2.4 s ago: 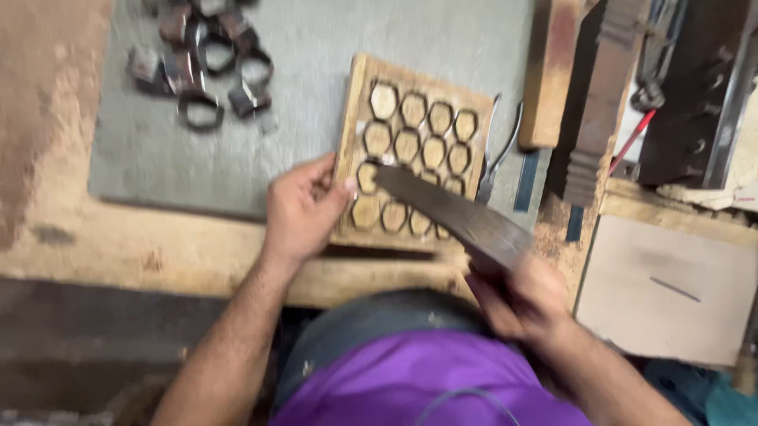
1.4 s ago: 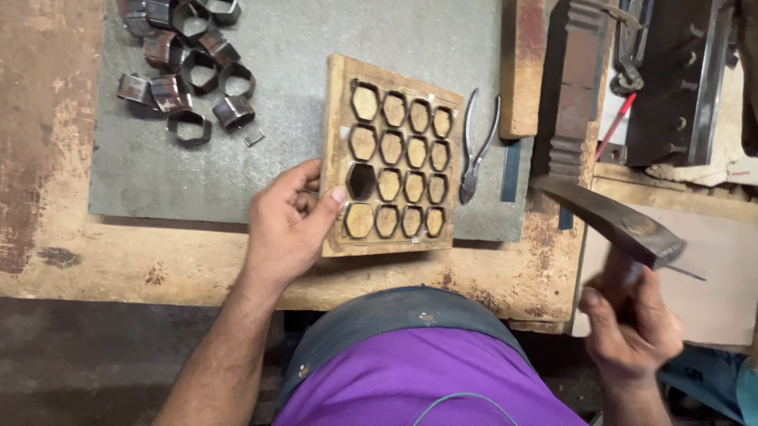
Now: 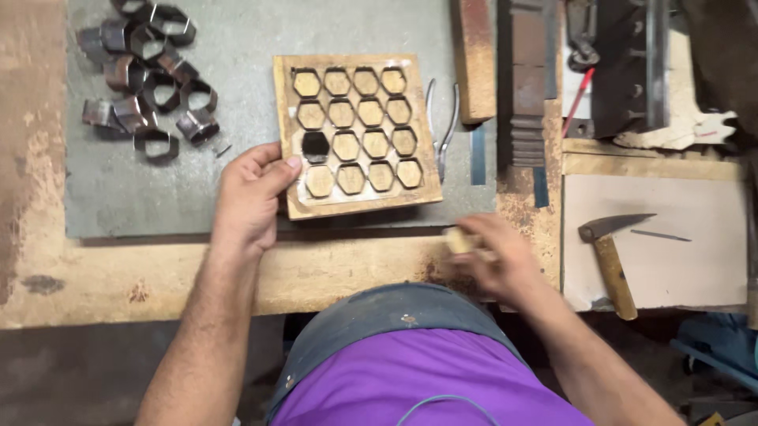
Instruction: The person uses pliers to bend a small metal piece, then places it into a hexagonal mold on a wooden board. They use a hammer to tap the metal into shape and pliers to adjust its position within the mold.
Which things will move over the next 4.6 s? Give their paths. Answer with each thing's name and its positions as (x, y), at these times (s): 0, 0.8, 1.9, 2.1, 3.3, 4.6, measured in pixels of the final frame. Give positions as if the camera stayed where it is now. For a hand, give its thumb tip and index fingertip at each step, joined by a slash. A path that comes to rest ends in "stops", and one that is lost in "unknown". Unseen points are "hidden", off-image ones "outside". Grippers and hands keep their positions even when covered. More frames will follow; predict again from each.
metal pliers: (441, 136) (440, 146) (278, 126) (264, 129) (304, 24) (400, 121)
hexagonal wooden plug: (458, 241) (468, 210) stops
hexagonal steel ring: (315, 146) (320, 163) (316, 167) (317, 164) (365, 42) (122, 121)
left hand: (297, 158)/(298, 143) (328, 231)/(280, 162) (326, 236)/(289, 171) (327, 236)/(292, 176) (327, 233)/(295, 173) (297, 183)/(280, 170)
right hand: (454, 249)/(450, 219) (429, 153)/(440, 132) (324, 130)/(277, 98) (308, 134)/(256, 101) (334, 118)/(315, 111) (427, 111)/(443, 97)

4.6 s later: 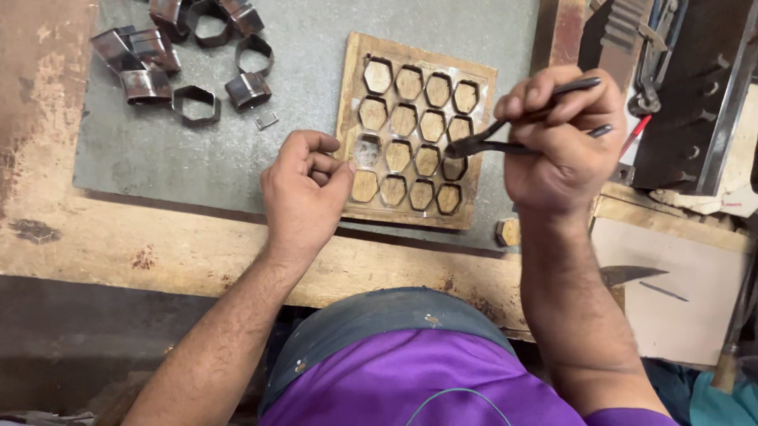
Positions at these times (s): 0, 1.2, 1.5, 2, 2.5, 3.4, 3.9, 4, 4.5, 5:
metal pliers: (503, 133) (512, 120) (669, 165) (591, 264) (552, 235) stops
flat dark steel strip: (526, 171) (526, 171) (526, 171) (526, 171) (540, 200) (444, 124) (435, 130) (436, 122) (431, 114) (452, 163)
left hand: (349, 164)/(333, 146) (370, 141)/(357, 151) (363, 138)/(350, 138) (373, 129)/(348, 129) (378, 134)/(351, 137) (373, 126)/(358, 137) (383, 128)/(362, 140) (384, 131)/(363, 142) (384, 142)/(364, 148) (374, 154)/(354, 158)
right hand: (530, 126)/(562, 119) (490, 134)/(481, 145) (624, 166)/(645, 165) (547, 211)/(568, 217) (542, 229)/(548, 231) (433, 123)/(437, 122) (422, 126)/(430, 128) (424, 123)/(430, 122) (420, 120)/(423, 122) (441, 164)/(446, 161)

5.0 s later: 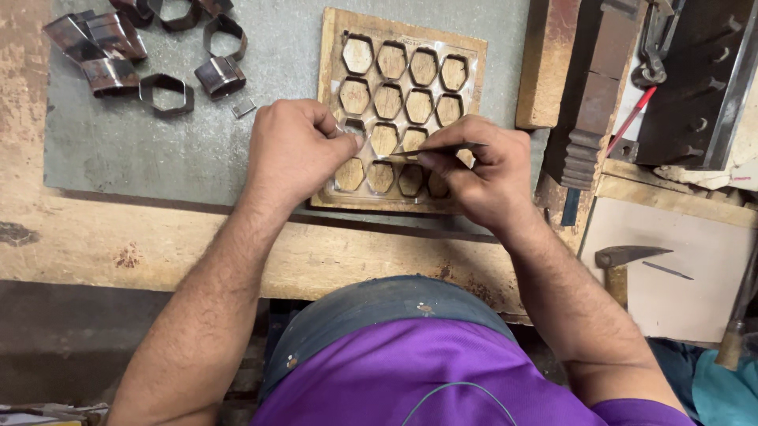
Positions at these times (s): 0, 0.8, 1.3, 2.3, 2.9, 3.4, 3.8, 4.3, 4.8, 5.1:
flat dark steel strip: (436, 150) (437, 149) (454, 129) (465, 136) (453, 167) (440, 145) (428, 176) (423, 153) (420, 164) (409, 165)
left hand: (356, 141)/(334, 146) (364, 152)/(344, 154) (368, 148)/(346, 152) (369, 151)/(349, 152) (363, 148)/(347, 149) (367, 161)/(346, 148) (359, 177)/(345, 139) (369, 153)/(353, 158) (355, 149)/(349, 157) (354, 151)/(346, 156)
right hand: (426, 150)/(430, 147) (434, 143)/(438, 146) (448, 120)/(458, 135) (454, 132)/(471, 144) (446, 154)/(440, 161) (430, 145)/(441, 148) (421, 167)/(444, 156) (421, 150)/(433, 147) (411, 158)/(419, 158) (397, 167)/(407, 162)

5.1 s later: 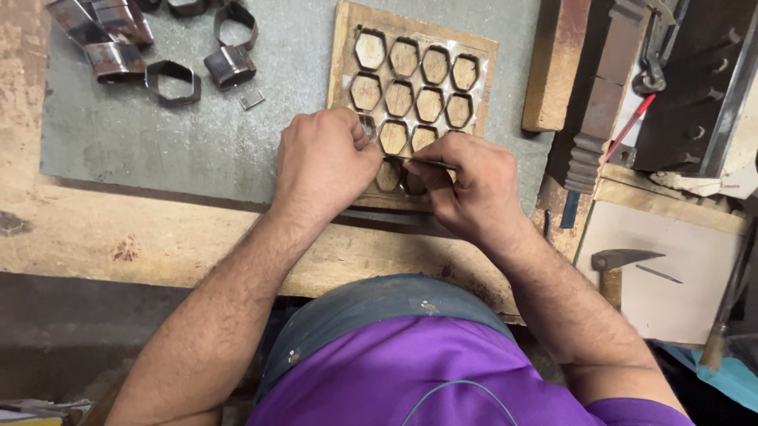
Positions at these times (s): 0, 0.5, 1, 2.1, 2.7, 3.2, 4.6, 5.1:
flat dark steel strip: (429, 162) (446, 102) (461, 75) (457, 90) (439, 70) (439, 84) (415, 111) (429, 143)
left hand: (367, 144)/(358, 149) (366, 139)/(357, 142) (357, 115)/(345, 124) (384, 72)/(379, 76) (387, 75)/(380, 61) (357, 128)/(339, 133) (339, 123)/(335, 133) (347, 177)/(331, 184)
right hand: (412, 163)/(423, 159) (433, 101)/(444, 103) (458, 70)/(479, 53) (446, 80)/(451, 81) (438, 70)/(446, 64) (435, 75)/(458, 55) (409, 103)/(424, 86) (422, 140)/(442, 118)

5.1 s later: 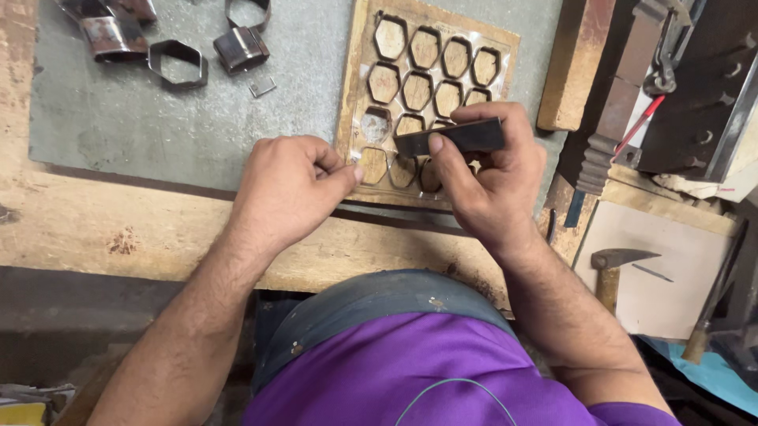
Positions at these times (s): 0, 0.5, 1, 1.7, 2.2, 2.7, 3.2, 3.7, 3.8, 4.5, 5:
flat dark steel strip: (449, 138) (433, 145) (430, 175) (417, 202) (446, 192) (441, 153) (418, 147) (407, 144) (418, 152) (481, 197) (459, 195)
left hand: (358, 169)/(340, 176) (348, 174)/(338, 178) (348, 176)/(339, 182) (354, 176)/(344, 180) (346, 173)/(341, 173) (354, 156)/(347, 160) (344, 156)/(343, 160) (340, 169)/(330, 160) (342, 176)/(331, 166) (367, 196)/(360, 186) (381, 193)/(382, 188)
right hand: (442, 135)/(465, 114) (427, 136)/(449, 112) (420, 165)/(441, 154) (407, 195)/(432, 182) (433, 183)/(456, 173) (427, 155)/(454, 140) (416, 147)/(421, 145) (406, 147)/(416, 142) (413, 154)/(424, 150) (469, 198)/(481, 190) (452, 199)/(461, 190)

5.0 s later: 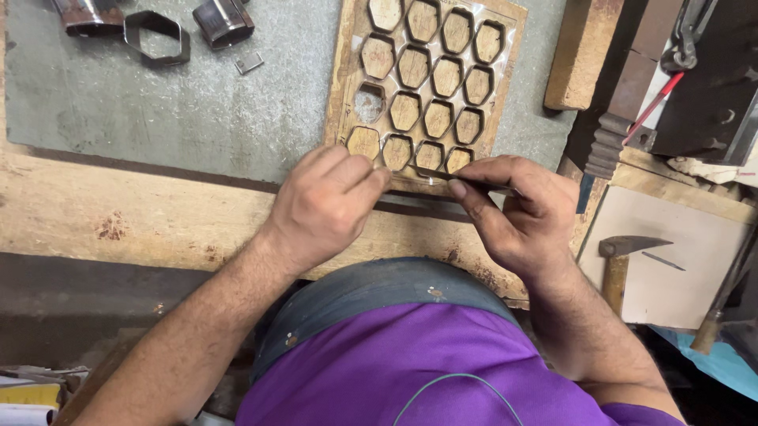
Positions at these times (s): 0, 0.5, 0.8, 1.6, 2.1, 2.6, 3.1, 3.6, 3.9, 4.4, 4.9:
flat dark steel strip: (464, 180) (463, 180) (454, 185) (481, 195) (402, 200) (400, 199) (479, 186) (478, 200) (456, 214) (495, 158) (468, 158)
left hand: (381, 177)/(382, 171) (388, 176)/(384, 173) (383, 177)/(382, 177) (372, 177)/(382, 171) (380, 171)/(383, 168) (383, 182)/(384, 178) (375, 187)/(378, 180) (372, 198)/(389, 176) (370, 195)/(381, 172) (386, 221)/(373, 201) (372, 193)/(371, 174)
right hand: (457, 184)/(467, 174) (456, 183)/(466, 173) (452, 186)/(459, 177) (462, 196)/(466, 184) (407, 192)/(405, 170) (413, 208)/(405, 172) (450, 203)/(452, 169) (476, 201)/(484, 190) (447, 206)/(451, 200) (517, 151)/(529, 162) (482, 143)/(514, 161)

